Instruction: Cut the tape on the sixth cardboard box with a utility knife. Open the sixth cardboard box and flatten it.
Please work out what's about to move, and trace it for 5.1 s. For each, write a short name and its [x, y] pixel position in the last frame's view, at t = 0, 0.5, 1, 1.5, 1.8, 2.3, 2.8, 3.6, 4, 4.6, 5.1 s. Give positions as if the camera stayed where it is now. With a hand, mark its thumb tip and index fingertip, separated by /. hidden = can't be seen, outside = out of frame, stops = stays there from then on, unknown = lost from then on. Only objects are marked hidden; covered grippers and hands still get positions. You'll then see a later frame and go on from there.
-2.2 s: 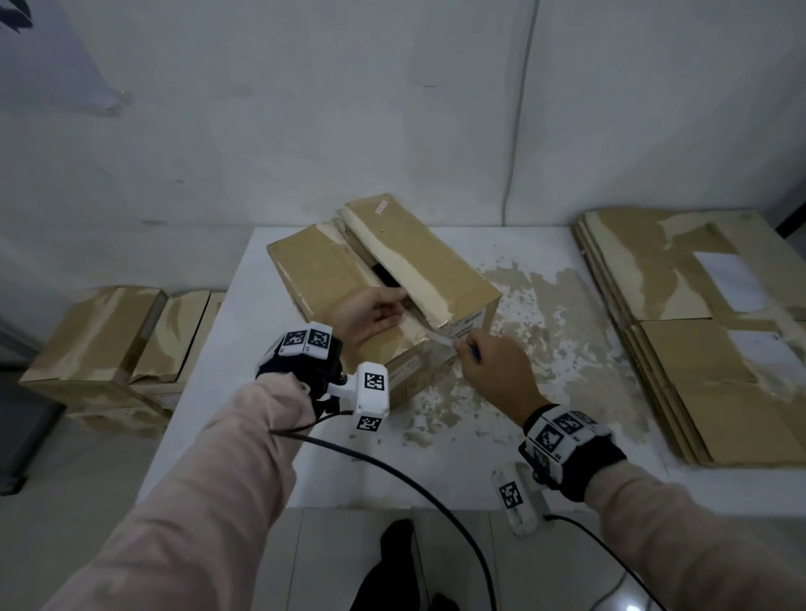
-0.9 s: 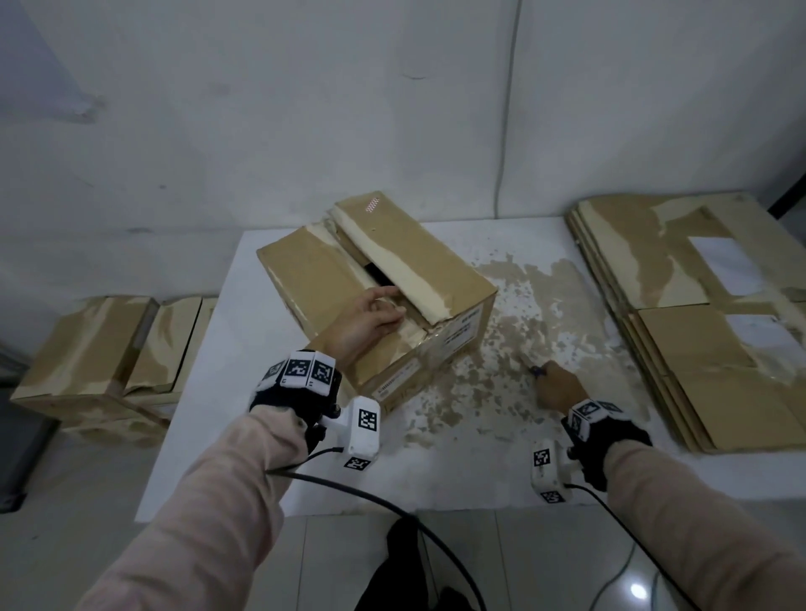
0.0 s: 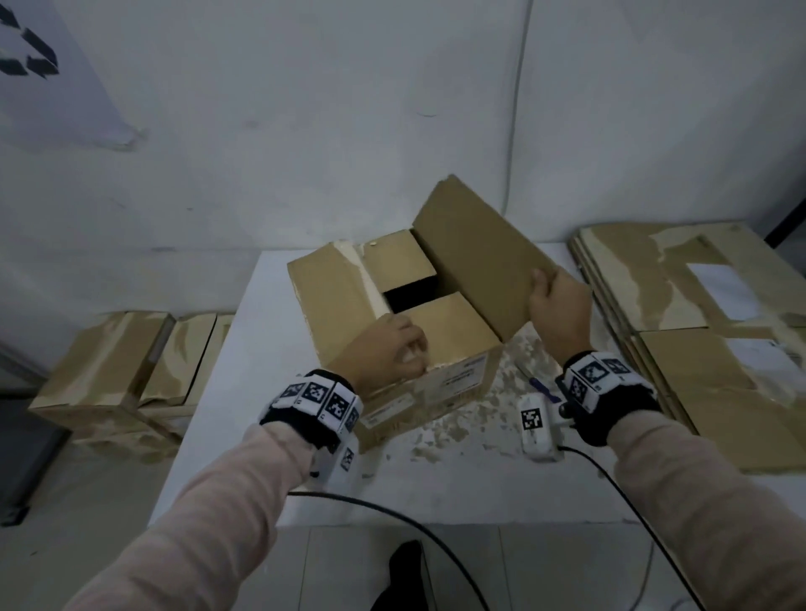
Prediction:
brown cardboard box with PICO print: [405, 321] [395, 331] [384, 325] [398, 363] [392, 346] [394, 333] [392, 313] [404, 318] [413, 318] [428, 316] [373, 309]
left hand: [430, 356]/[424, 346] [236, 362]/[262, 350] [287, 346]/[291, 341] [365, 408]/[338, 399] [354, 380]/[345, 377] [314, 343]/[316, 302] [325, 341]/[323, 294] [327, 335]/[323, 299] [373, 374]/[367, 349] [427, 363]/[417, 299] [333, 357]/[297, 294]
right hand: [539, 269]/[540, 285] [519, 304]/[516, 282] [407, 296]/[411, 286] [430, 227]/[442, 248] [383, 244]/[385, 231] [370, 283]/[342, 260] [373, 218]/[367, 186] [499, 240]/[521, 217] [535, 283]/[538, 287] [436, 209]/[439, 208] [445, 299]/[447, 310]

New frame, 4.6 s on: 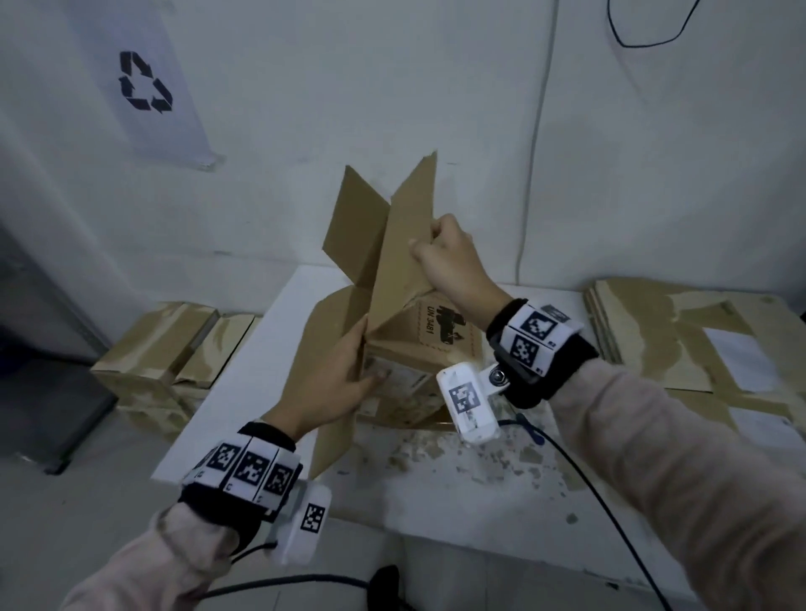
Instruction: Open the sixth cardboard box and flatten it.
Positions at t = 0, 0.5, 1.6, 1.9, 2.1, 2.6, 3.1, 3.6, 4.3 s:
brown cardboard box with PICO print: [397, 321] [367, 317] [375, 309] [376, 315] [385, 319] [381, 317] [382, 320] [402, 325] [418, 381]
left hand: [391, 362]/[390, 306] [323, 350]/[304, 294] [368, 298]/[315, 253] [363, 296]/[331, 238] [374, 300]/[380, 287] [368, 365]/[363, 296] [362, 367]/[361, 306] [395, 277]/[392, 269] [342, 342]/[340, 325]
right hand: [414, 234]/[417, 234] [434, 319]/[439, 332] [420, 265]/[421, 278] [462, 302]/[459, 316] [469, 352]/[453, 352] [352, 370]/[365, 361] [451, 246]/[450, 257] [404, 264]/[434, 269] [494, 346]/[513, 304]

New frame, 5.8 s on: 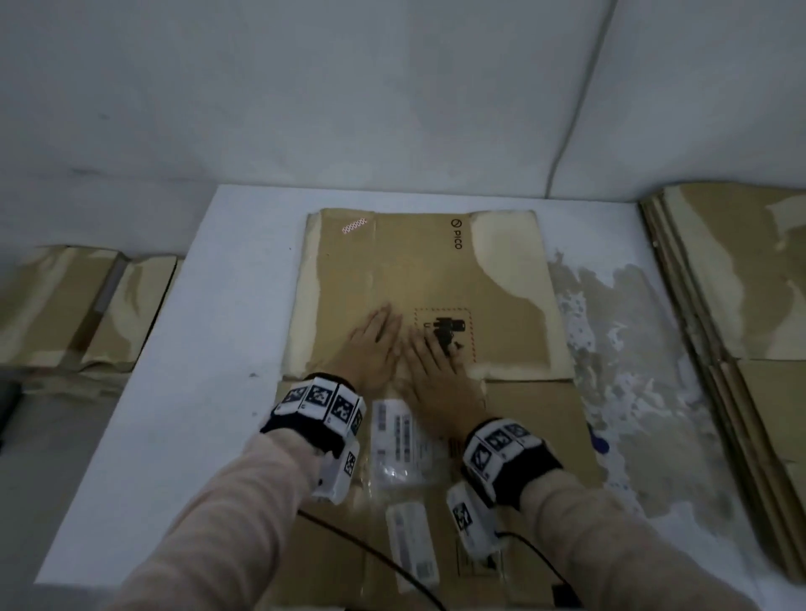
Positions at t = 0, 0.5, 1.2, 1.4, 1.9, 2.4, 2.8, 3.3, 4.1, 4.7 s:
brown cardboard box with PICO print: [428, 384] [447, 461] [436, 470] [441, 487] outside outside outside outside [789, 390] [789, 390]
left hand: [403, 343]/[391, 313] [381, 528]/[362, 452] [271, 480]/[274, 484] [259, 468]/[269, 488] [463, 407]/[473, 431] [759, 421]/[757, 436] [793, 465]/[776, 447] [799, 465]/[782, 458] [713, 471]/[706, 482] [220, 576]/outside
right hand: [397, 375]/[404, 333] [496, 500]/[488, 426] [576, 452]/[583, 438] [597, 457]/[604, 472] outside outside outside outside outside [360, 391]/[341, 402]

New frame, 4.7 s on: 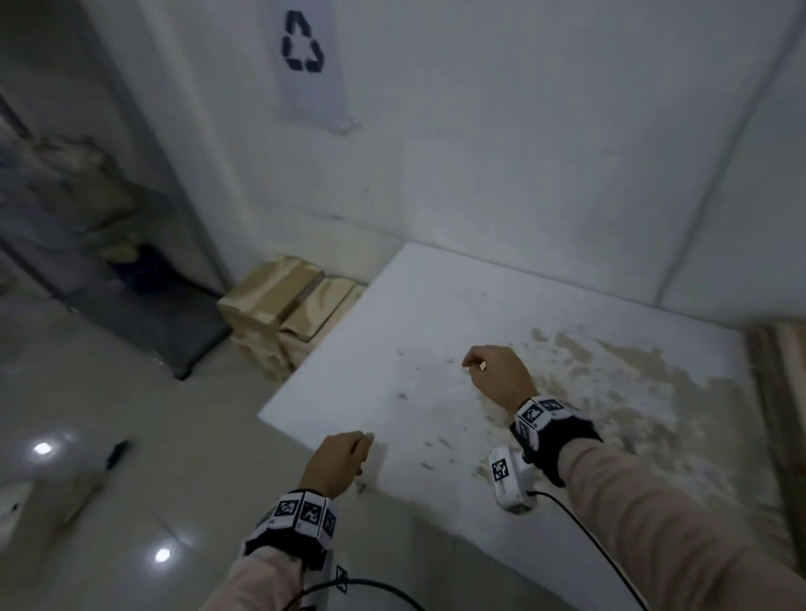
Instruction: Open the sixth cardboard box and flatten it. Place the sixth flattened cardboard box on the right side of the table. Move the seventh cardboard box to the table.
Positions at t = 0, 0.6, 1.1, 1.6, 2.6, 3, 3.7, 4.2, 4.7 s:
brown cardboard box with torn pale flaps: [320, 315] [320, 315] [320, 315] [315, 300] [308, 279] [286, 222] [394, 260] [530, 324] [634, 314]
left hand: [369, 433]/[359, 460] [236, 340]/[242, 352] [250, 282]/[236, 296] [271, 303]/[278, 301] [270, 279]/[273, 283] [244, 218]/[248, 230] [339, 246]/[351, 256] [469, 321]/[465, 317] [589, 341]/[580, 319]
right hand: [478, 365]/[464, 369] [322, 310]/[320, 312] [327, 297]/[329, 301] [334, 319]/[344, 321] [317, 295]/[333, 298] [300, 233]/[325, 238] [416, 276]/[443, 279] [568, 363]/[597, 363] [678, 313]/[711, 309]

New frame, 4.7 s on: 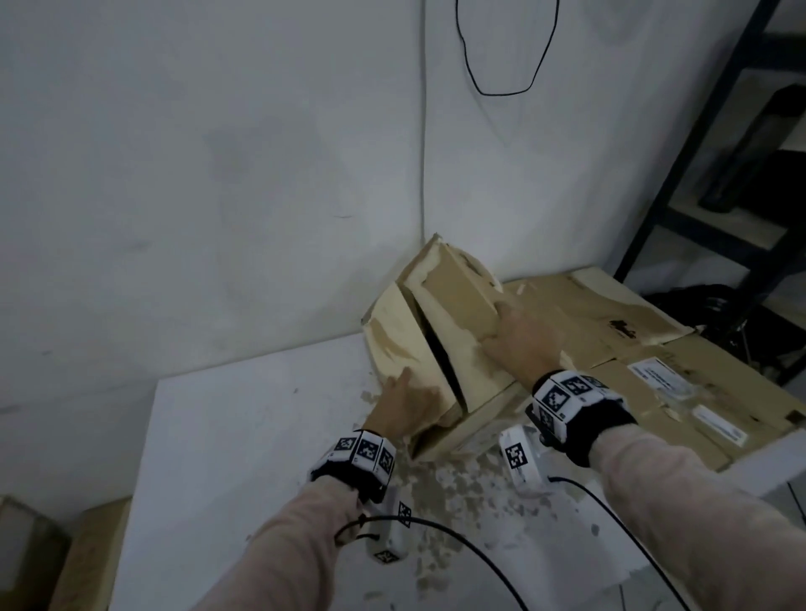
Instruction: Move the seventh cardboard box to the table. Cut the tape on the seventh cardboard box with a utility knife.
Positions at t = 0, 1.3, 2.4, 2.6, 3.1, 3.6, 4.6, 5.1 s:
blue utility knife: hidden hidden [504, 389] [494, 309] [376, 310] [370, 311] [371, 315] [378, 332]
brown cardboard box with torn pale flaps: [447, 346] [425, 375] [407, 393] [410, 393] [390, 392] stops
left hand: [434, 390]/[410, 370] [347, 406]/[352, 411] [346, 352]/[318, 338] [359, 345]/[338, 324] [361, 352]/[339, 327] stops
right hand: [483, 337]/[495, 321] [480, 363]/[499, 338] [505, 403]/[517, 411] [493, 322]/[495, 328] [384, 318]/[390, 327] [380, 327]/[383, 325] [379, 330]/[383, 327] [385, 345]/[388, 348]

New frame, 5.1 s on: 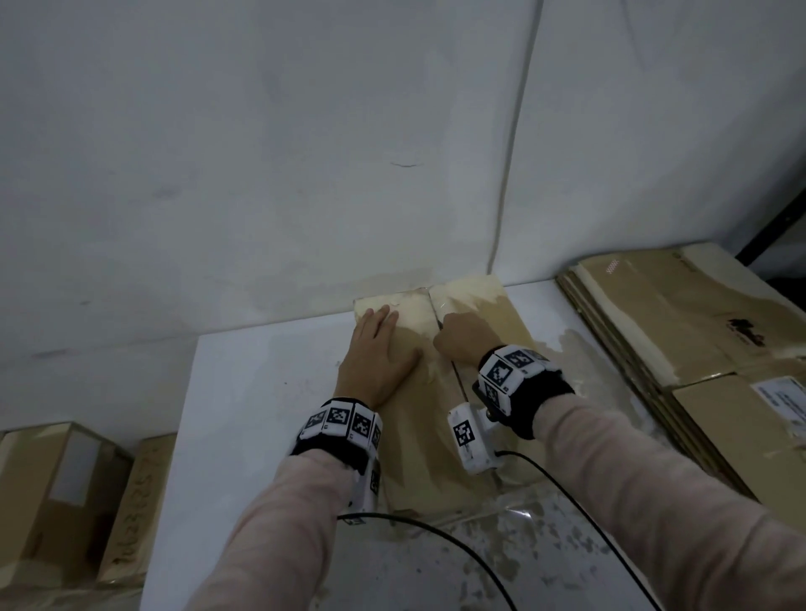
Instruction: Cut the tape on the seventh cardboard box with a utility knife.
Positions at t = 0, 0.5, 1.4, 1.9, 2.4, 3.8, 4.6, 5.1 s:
blue utility knife: [441, 325] [459, 365] [496, 421] [556, 494] [566, 505] [554, 505] [574, 415] [537, 518]
brown cardboard box with torn pale flaps: [447, 391] [453, 395] [473, 404] [487, 410] [501, 434] [512, 433] [508, 446] [492, 468]
left hand: [416, 342]/[392, 308] [413, 358]/[397, 336] [443, 415]/[426, 380] [450, 427]/[430, 389] [507, 501]/[468, 468] [467, 521]/[473, 500] [468, 533]/[476, 493] [332, 488]/[362, 438]
right hand: [446, 335]/[448, 337] [463, 369]/[471, 378] [503, 424]/[508, 421] [565, 494]/[586, 506] [580, 512]/[587, 511] [563, 526]/[568, 513] [583, 427]/[588, 434] [558, 532]/[530, 532]

